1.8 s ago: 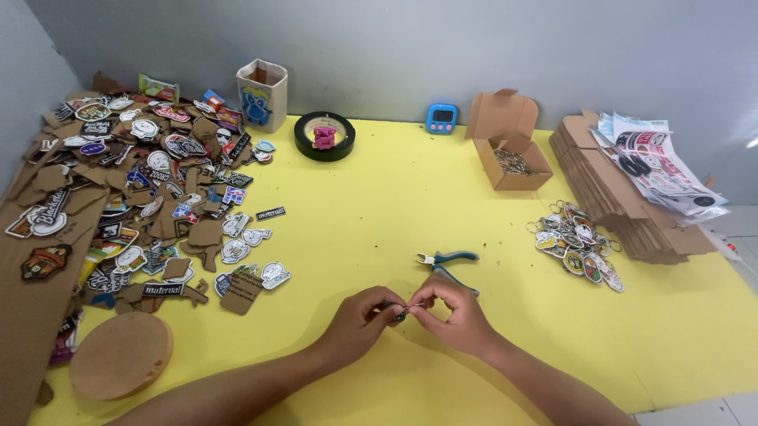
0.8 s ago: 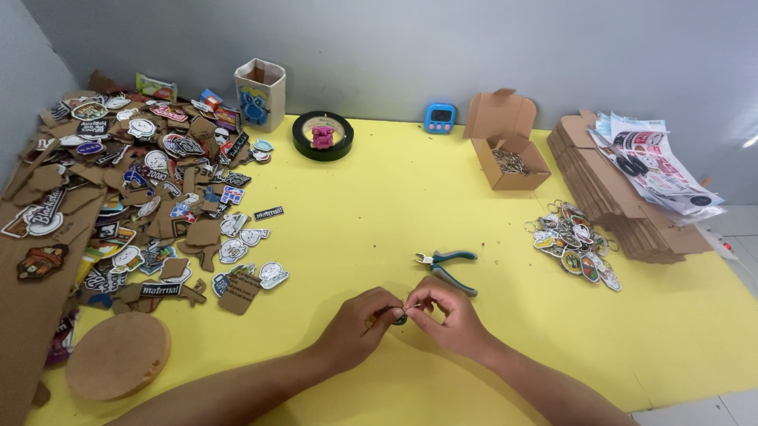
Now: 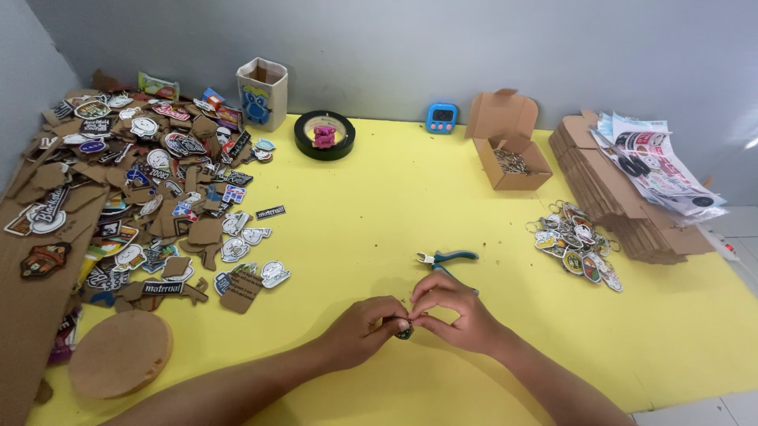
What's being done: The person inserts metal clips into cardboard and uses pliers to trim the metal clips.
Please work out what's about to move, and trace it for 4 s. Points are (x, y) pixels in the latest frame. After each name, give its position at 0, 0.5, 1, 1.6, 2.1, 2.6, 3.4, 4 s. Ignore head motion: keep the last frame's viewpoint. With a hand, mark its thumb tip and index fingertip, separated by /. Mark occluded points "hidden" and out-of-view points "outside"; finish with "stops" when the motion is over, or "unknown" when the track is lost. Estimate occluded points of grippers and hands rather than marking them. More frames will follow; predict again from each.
teal-handled pliers: (442, 262) (442, 262) (442, 262) (442, 265) (429, 315) (427, 320) (428, 319) (441, 289)
dark round keychain charm: (404, 333) (404, 332) (404, 328) (400, 317) (396, 337) (393, 342) (394, 340) (399, 336)
left hand: (406, 321)/(406, 332) (407, 320)/(400, 326) (407, 316)/(407, 320) (399, 305)/(402, 311) (402, 322)/(400, 327) (399, 329)/(399, 334) (401, 328)/(399, 332) (402, 324)/(406, 329)
right hand: (413, 319)/(412, 317) (413, 311)/(414, 316) (412, 308)/(412, 311) (440, 274)/(440, 255) (428, 323)/(416, 296) (425, 328)/(413, 301) (425, 329)/(418, 304) (437, 299)/(433, 268)

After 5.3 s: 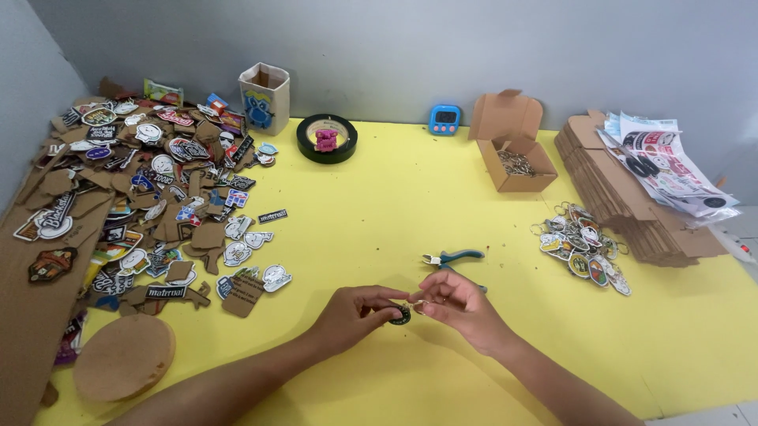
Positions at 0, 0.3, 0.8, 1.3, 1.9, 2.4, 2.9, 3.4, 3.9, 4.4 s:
dark round keychain charm: (399, 315) (430, 291) (581, 245) hidden hidden hidden hidden hidden hidden hidden
left hand: (399, 311)/(408, 298) (402, 320)/(404, 289) (383, 315)/(392, 296) (339, 301)/(346, 296) (165, 243)/(165, 230) (165, 237)/(143, 218) (197, 241)/(193, 221) (173, 250)/(177, 223) (164, 218)/(176, 216) (166, 231)/(178, 226)
right hand: (424, 307)/(422, 291) (449, 276)/(450, 269) (592, 228)/(596, 221) (587, 236)/(586, 231) stops

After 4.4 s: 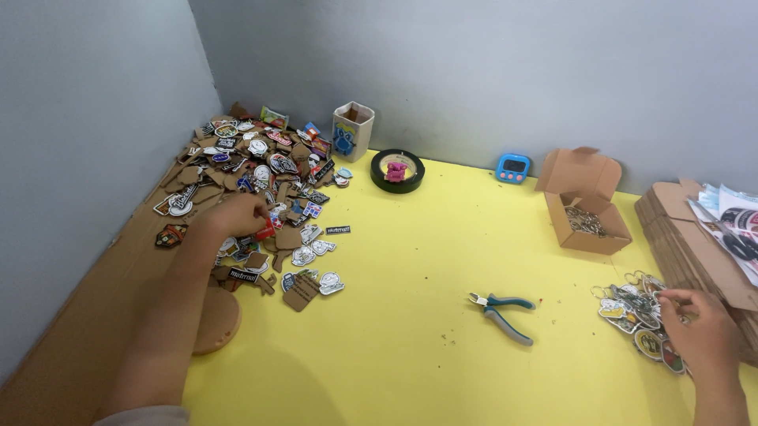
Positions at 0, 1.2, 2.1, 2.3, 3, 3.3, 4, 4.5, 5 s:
white round cardboard charm: hidden hidden (397, 288) (405, 305) (409, 312) (410, 311) (420, 311) (422, 320) (422, 320)
left hand: (261, 222)/(269, 221) (235, 242)/(236, 243) (397, 296)/(406, 284) (411, 315)/(412, 312) (412, 313)/(399, 323) (413, 315)/(408, 321) (426, 314)/(412, 318) (425, 328)/(412, 329) (428, 328)/(413, 329)
right hand: (664, 302)/(660, 300) (652, 298)/(649, 293) (542, 306)/(533, 295) (538, 309)/(528, 298) (535, 305)/(531, 299) (545, 304)/(535, 289) (483, 324)/(478, 316) (438, 322)/(446, 330) (438, 322)/(443, 331)

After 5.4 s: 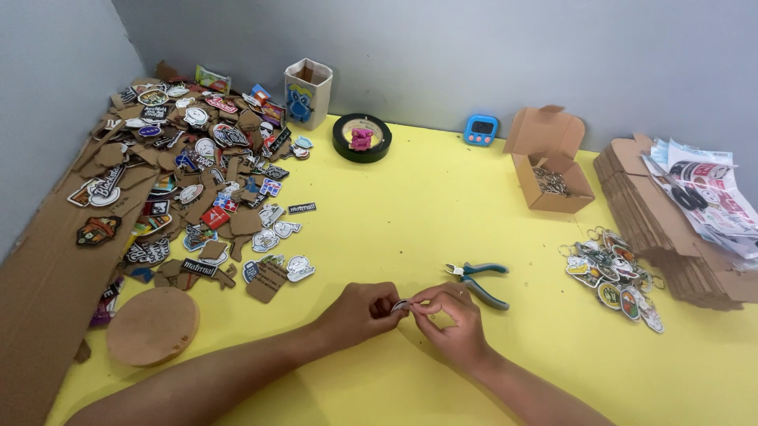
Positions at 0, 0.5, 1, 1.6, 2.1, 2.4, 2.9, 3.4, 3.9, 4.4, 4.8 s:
white round cardboard charm: (400, 306) (402, 307) (412, 318) (406, 313) (405, 312) (404, 311) (404, 306) (403, 299) (409, 306) stops
left hand: (403, 313)/(390, 318) (405, 315)/(396, 320) (413, 324)/(407, 327) (409, 320)/(402, 326) (409, 319)/(398, 324) (405, 319)/(396, 322) (406, 312)/(401, 317) (406, 304)/(404, 306) (413, 307)/(407, 311) stops
right hand: (414, 305)/(422, 318) (417, 304)/(425, 319) (425, 303)/(432, 315) (416, 317)/(425, 328) (416, 315)/(425, 326) (414, 314)/(426, 329) (415, 310)/(423, 320) (413, 313)/(416, 305) (421, 305)/(424, 303) (419, 303)/(426, 304) (411, 311)/(421, 313)

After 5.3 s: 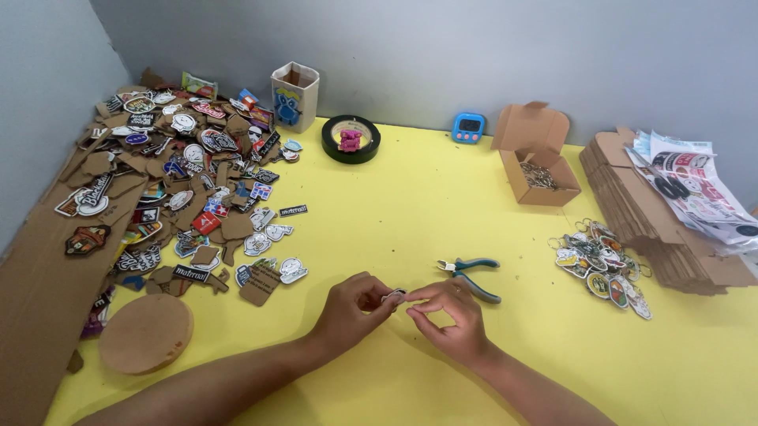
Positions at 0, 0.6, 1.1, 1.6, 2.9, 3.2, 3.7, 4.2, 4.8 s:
right hand: (409, 307)/(419, 314) (413, 302)/(426, 312) (407, 306)/(415, 308) (404, 309)/(412, 312) (412, 305)/(423, 307) (410, 305)/(422, 307) (440, 286)/(446, 288) (445, 274)/(447, 272) (549, 176)/(549, 175)

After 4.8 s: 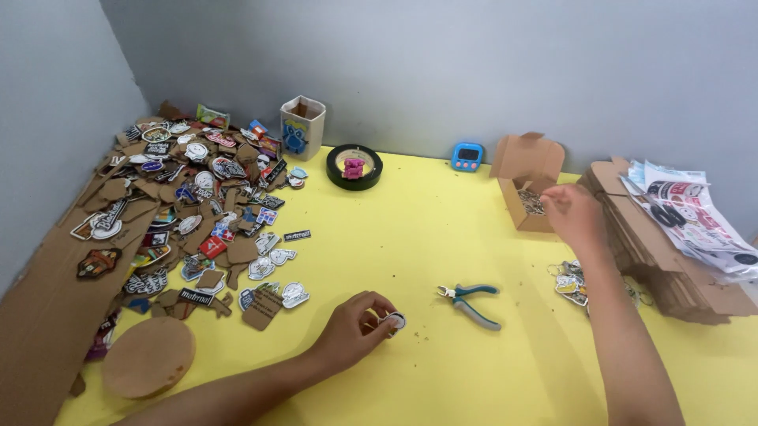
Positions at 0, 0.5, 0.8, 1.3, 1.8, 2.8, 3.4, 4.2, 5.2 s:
white round cardboard charm: (394, 321) (387, 329) (385, 329) (386, 330) (383, 329) (383, 331) (387, 342) (407, 362) (414, 357)
metal key ring with chain: hidden hidden (531, 196) (552, 190) (549, 192) (526, 206) (511, 233) (432, 340) (430, 352)
left hand: (397, 322)/(392, 317) (390, 328)/(384, 326) (388, 329)/(384, 327) (388, 329)/(383, 327) (385, 328)/(381, 327) (388, 329)/(382, 328) (391, 342)/(391, 338) (424, 366)/(422, 360) (414, 352)/(422, 351)
right hand: (545, 199)/(545, 198) (526, 209)/(532, 210) (540, 199)/(534, 196) (549, 195)/(549, 184) (551, 196)/(548, 181) (533, 204)/(524, 205) (508, 225)/(503, 218) (431, 328)/(432, 315) (427, 336)/(430, 319)

